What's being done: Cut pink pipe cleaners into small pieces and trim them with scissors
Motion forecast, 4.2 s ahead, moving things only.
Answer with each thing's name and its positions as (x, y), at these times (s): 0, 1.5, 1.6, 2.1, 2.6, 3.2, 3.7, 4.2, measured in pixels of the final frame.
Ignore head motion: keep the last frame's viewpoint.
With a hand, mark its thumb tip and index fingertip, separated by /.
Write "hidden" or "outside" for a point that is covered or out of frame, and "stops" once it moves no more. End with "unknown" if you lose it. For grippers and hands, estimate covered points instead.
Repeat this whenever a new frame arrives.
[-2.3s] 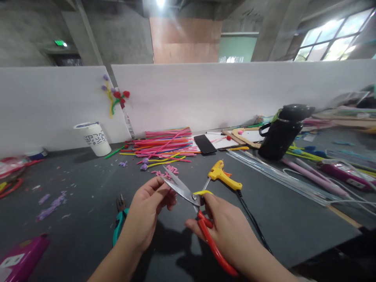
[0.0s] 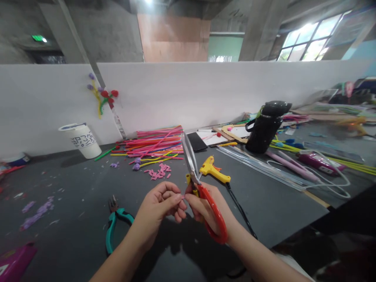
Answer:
scissors with red and yellow handles: (198, 186) (186, 200) (185, 200) (186, 200) (186, 200) (196, 194) (197, 185) (194, 189)
small pink pipe cleaner piece: (183, 197) (153, 178) (154, 178) (152, 177) (152, 177) (162, 179) (185, 205) (182, 200)
left hand: (181, 193)/(179, 195) (156, 181)/(158, 180) (156, 181)/(158, 180) (156, 180)/(158, 179) (156, 180)/(157, 180) (162, 182)/(164, 184) (187, 202)/(191, 208) (183, 201)/(182, 200)
right hand: (188, 196)/(190, 200) (186, 210)/(193, 204) (185, 210)/(193, 204) (186, 210)/(192, 204) (185, 210)/(193, 208) (186, 200)/(197, 205) (186, 197)/(188, 199) (184, 199)/(190, 202)

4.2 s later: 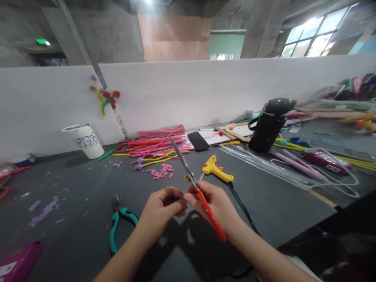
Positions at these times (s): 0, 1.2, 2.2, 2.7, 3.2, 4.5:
scissors with red and yellow handles: (197, 188) (189, 199) (196, 194) (198, 190) (197, 191) (189, 202)
small pink pipe cleaner piece: (184, 199) (156, 179) (166, 181) (187, 202) (177, 188) (156, 177)
left hand: (185, 201)/(184, 200) (161, 181)/(162, 182) (166, 183)/(168, 185) (185, 206)/(188, 211) (177, 190)/(178, 193) (160, 181)/(161, 180)
right hand: (187, 198)/(193, 201) (186, 208)/(196, 205) (190, 203)/(200, 203) (189, 202)/(191, 203) (185, 200)/(192, 203) (181, 211)/(194, 212)

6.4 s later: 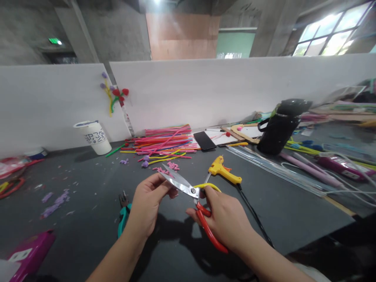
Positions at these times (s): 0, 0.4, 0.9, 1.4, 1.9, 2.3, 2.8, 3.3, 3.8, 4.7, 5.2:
scissors with red and yellow handles: (197, 198) (197, 198) (197, 198) (211, 188) (213, 184) (209, 184) (209, 184) (206, 191) (196, 199) stops
small pink pipe cleaner piece: (168, 179) (167, 179) (167, 178) (186, 190) (196, 200) (192, 197) (192, 193) (187, 190) (169, 182) stops
left hand: (174, 180)/(176, 182) (173, 181)/(176, 181) (172, 181)/(175, 179) (187, 194)/(188, 197) (193, 197)/(196, 209) (195, 201)/(193, 207) (194, 198)/(193, 204) (189, 194)/(188, 197) (174, 184)/(174, 182) (173, 182)/(172, 182) (174, 184)/(175, 185)
right hand: (190, 209)/(203, 201) (191, 207)/(203, 202) (194, 204)/(206, 204) (198, 196)/(201, 199) (199, 196)/(201, 200) (194, 195)/(199, 198) (196, 192)/(198, 195) (194, 199)/(200, 199) (186, 211)/(198, 203) (189, 206)/(202, 209) (188, 209)/(200, 201)

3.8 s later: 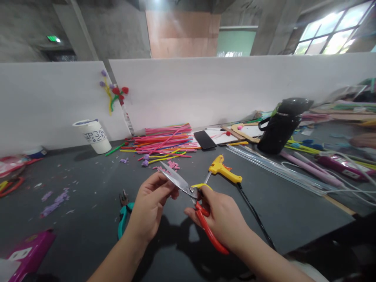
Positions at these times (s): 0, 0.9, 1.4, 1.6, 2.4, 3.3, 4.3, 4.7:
small pink pipe cleaner piece: (170, 181) (171, 177) (169, 179) (168, 179) (168, 179) (166, 175) (163, 172) (168, 174)
right hand: (186, 210)/(199, 202) (189, 205)/(202, 209) (189, 208)/(200, 200) (186, 208)/(199, 202) (187, 206)/(199, 203) (189, 206)/(203, 199) (188, 207)/(203, 202) (192, 201)/(205, 201)

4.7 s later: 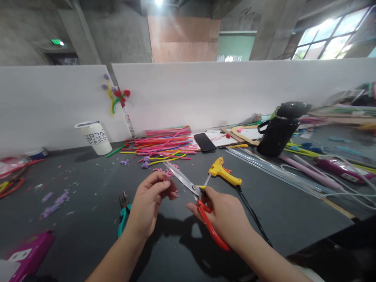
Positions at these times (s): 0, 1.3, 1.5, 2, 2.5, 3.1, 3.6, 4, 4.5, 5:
scissors with red and yellow handles: (199, 196) (208, 187) (207, 188) (196, 198) stops
small pink pipe cleaner piece: (168, 176) (194, 204) (186, 193) (169, 182) (168, 181) stops
left hand: (169, 183)/(170, 183) (196, 202)/(196, 209) (189, 195)/(188, 198) (173, 186)/(175, 182) (173, 182)/(175, 179) stops
right hand: (192, 204)/(204, 203) (199, 199)/(200, 201) (195, 199)/(202, 199) (187, 210)/(198, 201) (185, 212)/(199, 201) (186, 210)/(200, 204) (186, 209)/(200, 204) (184, 210)/(200, 206) (184, 212)/(200, 205) (184, 209)/(200, 206)

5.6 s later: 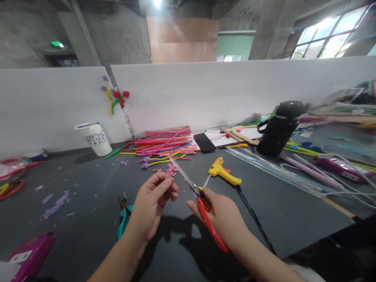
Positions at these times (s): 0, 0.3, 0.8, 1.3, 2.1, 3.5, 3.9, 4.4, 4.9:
scissors with red and yellow handles: (199, 196) (210, 185) (209, 180) (210, 179) (212, 177) (204, 183) (205, 185) (205, 184) (209, 187)
small pink pipe cleaner piece: (172, 178) (186, 190) (194, 201) (194, 197) (175, 191) hidden hidden hidden hidden
left hand: (171, 181)/(172, 182) (187, 190)/(187, 192) (195, 199)/(199, 207) (197, 199)/(195, 205) (160, 183)/(161, 185) (193, 195)/(189, 189) (195, 198)/(193, 200) (193, 198)/(191, 200) (196, 198)/(194, 201)
right hand: (191, 202)/(202, 206) (196, 194)/(198, 197) (199, 196)/(203, 204) unknown

